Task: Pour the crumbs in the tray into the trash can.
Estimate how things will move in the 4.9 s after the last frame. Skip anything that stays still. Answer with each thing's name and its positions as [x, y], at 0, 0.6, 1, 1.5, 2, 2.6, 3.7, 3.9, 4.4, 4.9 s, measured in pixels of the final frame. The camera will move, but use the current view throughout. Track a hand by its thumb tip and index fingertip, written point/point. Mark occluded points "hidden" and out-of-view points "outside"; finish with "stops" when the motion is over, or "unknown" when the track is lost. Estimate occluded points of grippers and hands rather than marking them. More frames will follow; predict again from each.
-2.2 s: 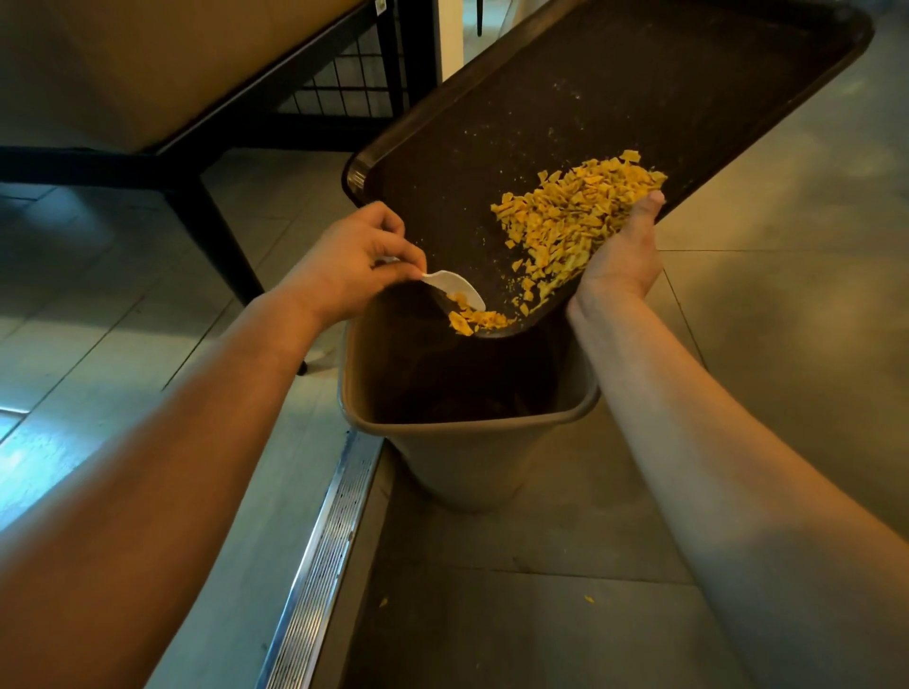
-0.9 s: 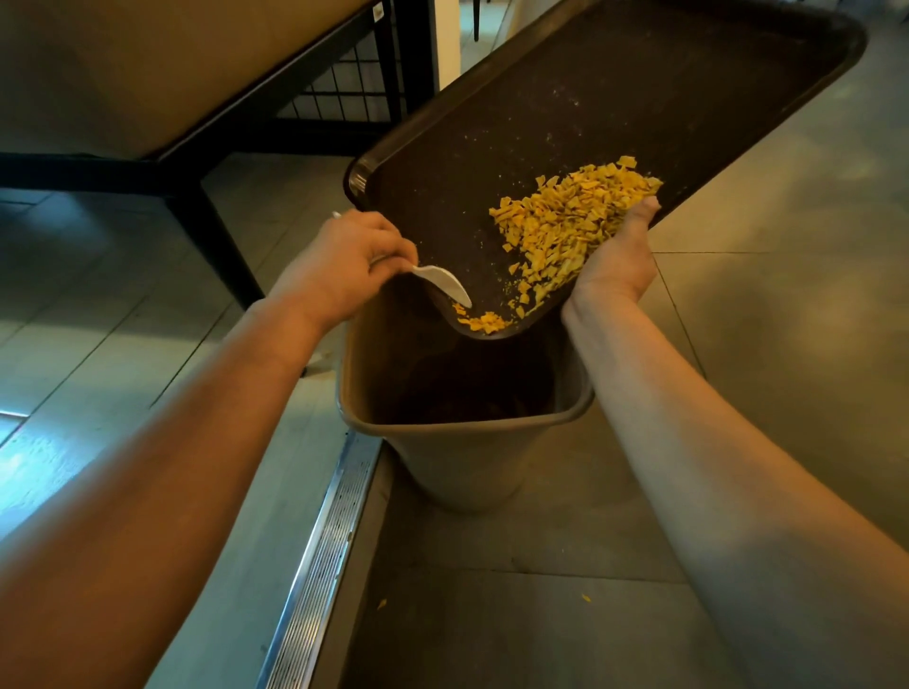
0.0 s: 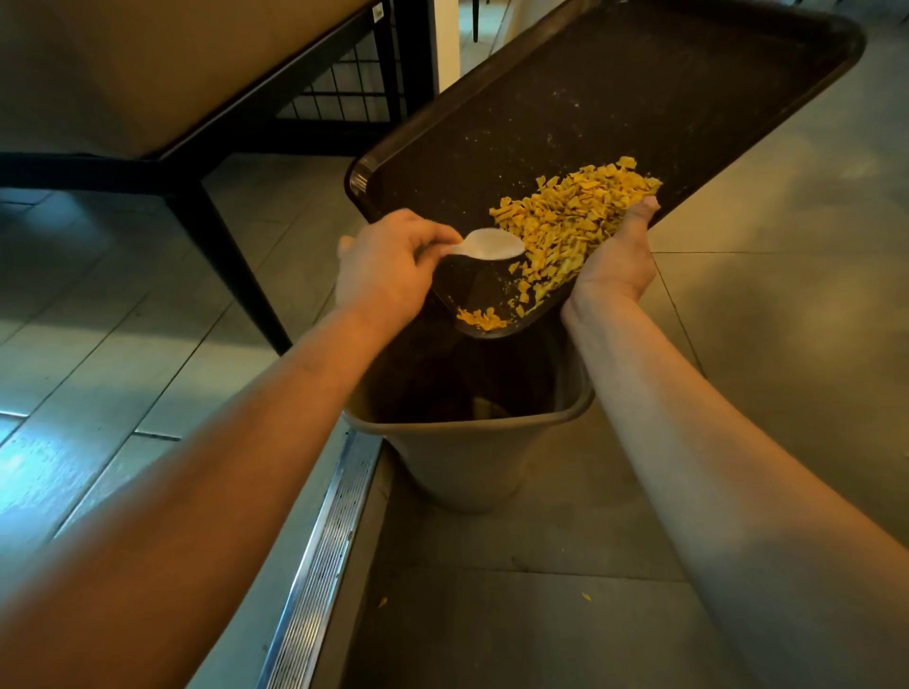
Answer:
white plastic spoon: [479, 246] [480, 295] [492, 279] [447, 280] [440, 264] [441, 292] [452, 299] [443, 284] [446, 309] [455, 209]
left hand: [445, 243]/[461, 234] [443, 287]/[467, 281] [454, 271]/[479, 265] [414, 262]/[435, 262] [407, 239]/[430, 237] [417, 265]/[437, 271] [423, 280]/[444, 283] [416, 265]/[437, 267] [419, 296]/[441, 300] [428, 219]/[440, 198]

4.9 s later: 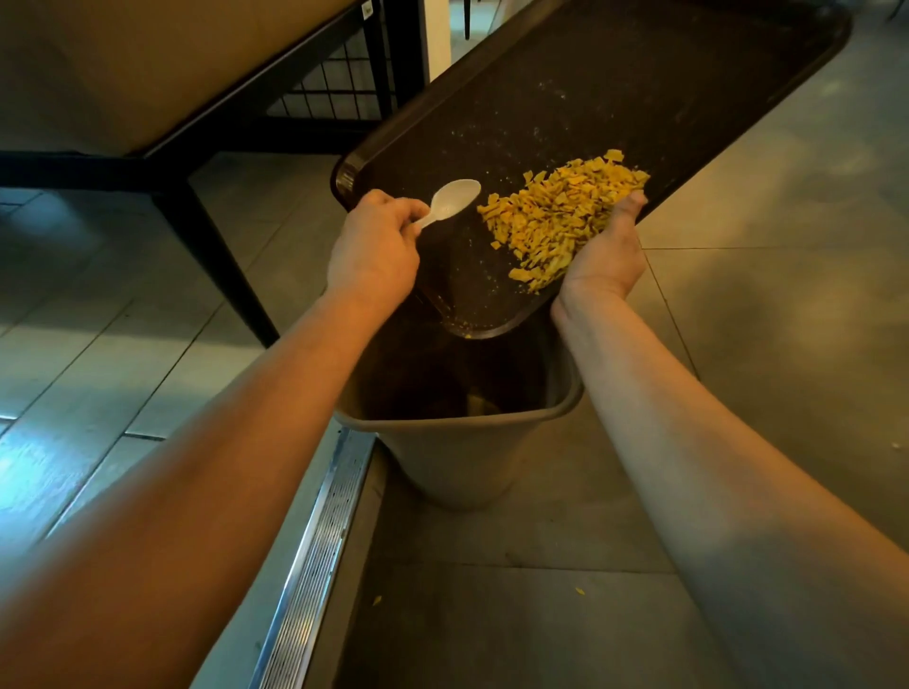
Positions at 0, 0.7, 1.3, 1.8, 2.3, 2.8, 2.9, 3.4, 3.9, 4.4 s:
white plastic spoon: [445, 206] [446, 242] [472, 296] [438, 260] [451, 260] [429, 272] [440, 284] [444, 233] [465, 254] [476, 295]
left hand: [417, 216]/[429, 195] [410, 245]/[425, 224] [443, 296]/[460, 279] [418, 263]/[421, 252] [423, 260]/[434, 247] [404, 264]/[413, 251] [418, 277]/[427, 264] [417, 219]/[421, 213] [439, 250]/[449, 240] [449, 295]/[455, 295]

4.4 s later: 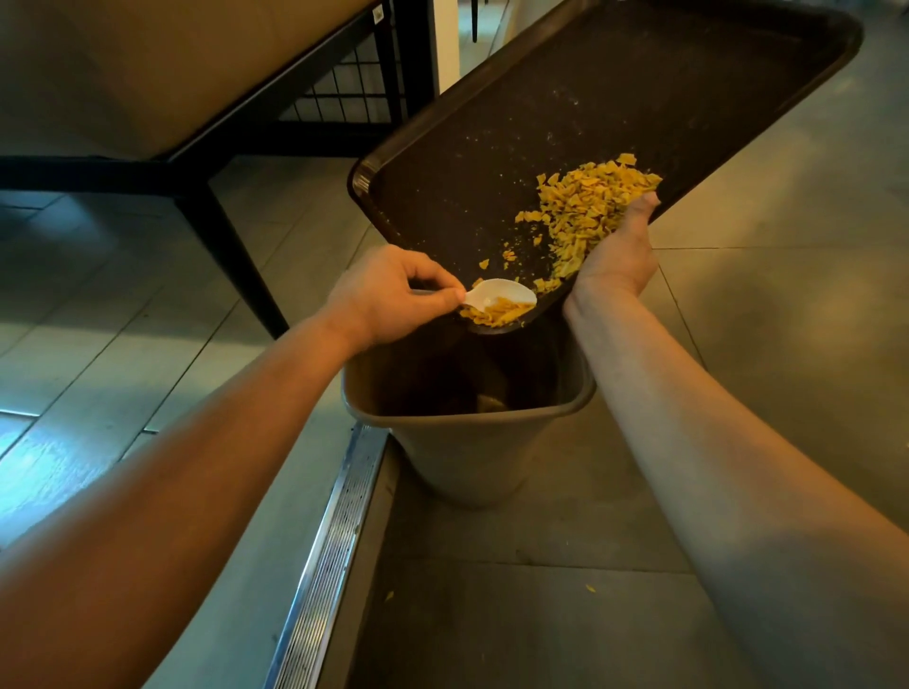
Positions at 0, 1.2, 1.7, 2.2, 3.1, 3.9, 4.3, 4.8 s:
white plastic spoon: [489, 293] [492, 305] [520, 261] [478, 253] [469, 298] [473, 282] [437, 262] [442, 286]
left hand: [462, 293]/[468, 293] [463, 309]/[468, 300] [486, 269]/[499, 257] [447, 269]/[458, 261] [449, 293]/[442, 292] [446, 284]/[450, 278] [406, 255]/[414, 251] [417, 280]/[427, 276]

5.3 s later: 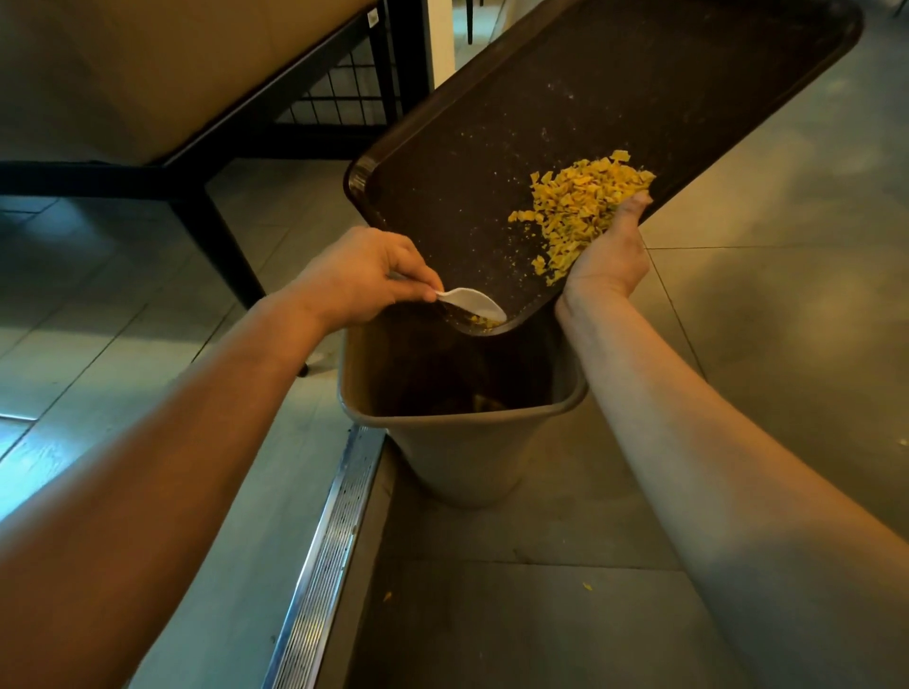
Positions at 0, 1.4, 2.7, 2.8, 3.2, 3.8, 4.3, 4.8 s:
dark brown serving tray: [587, 126] [586, 123] [576, 141] stops
white plastic spoon: [464, 298] [469, 305] [496, 221] [502, 241] [480, 243] [477, 296] [474, 270] [475, 284]
pile of yellow crumbs: [578, 206] [577, 204] [562, 223] [563, 222] [566, 219] [574, 214] stops
left hand: [431, 294]/[448, 292] [443, 300]/[447, 300] [443, 248]/[467, 223] [453, 258]/[473, 237] [443, 246]/[451, 230] [444, 302]/[450, 299] [443, 279]/[446, 267] [440, 286]/[447, 274]

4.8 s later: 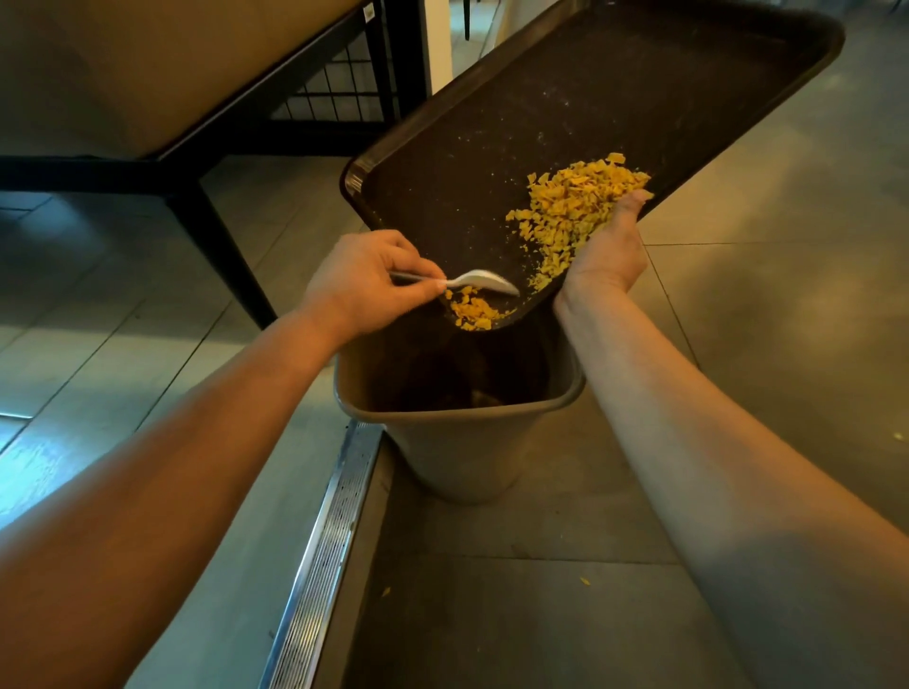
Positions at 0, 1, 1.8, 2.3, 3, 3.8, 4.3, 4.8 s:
dark brown serving tray: [578, 134] [583, 127] [583, 125] [579, 120] [581, 116] [580, 114] [567, 132] [566, 136]
white plastic spoon: [473, 278] [455, 278] [428, 266] [449, 297] [436, 277] [456, 297] [547, 183] [481, 213]
left hand: [437, 281]/[445, 269] [429, 273]/[426, 270] [400, 264]/[404, 250] [425, 290]/[431, 277] [411, 271]/[417, 260] [430, 290]/[433, 280] [496, 201]/[520, 179] [431, 236]/[447, 211]

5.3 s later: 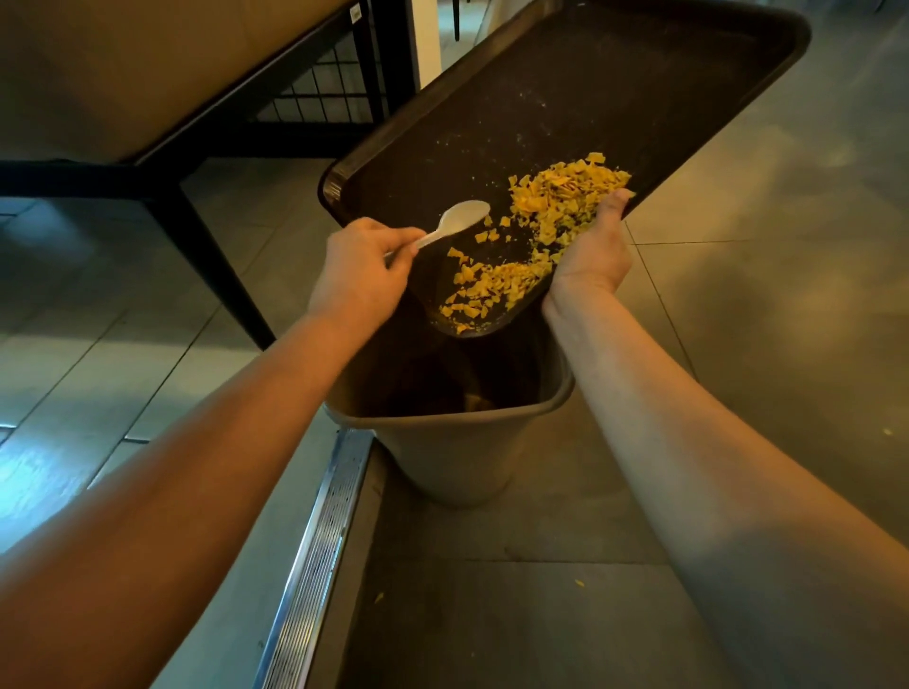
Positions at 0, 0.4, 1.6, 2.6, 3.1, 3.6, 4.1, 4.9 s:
white plastic spoon: [452, 222] [468, 261] [491, 257] [452, 284] [425, 269] [430, 301] [462, 273] [460, 258]
left hand: [414, 240]/[423, 218] [412, 263]/[419, 247] [442, 268]/[457, 248] [409, 285]/[421, 276] [388, 264]/[389, 258] [411, 292]/[401, 293] [415, 283]/[430, 271] [417, 272]/[426, 260]

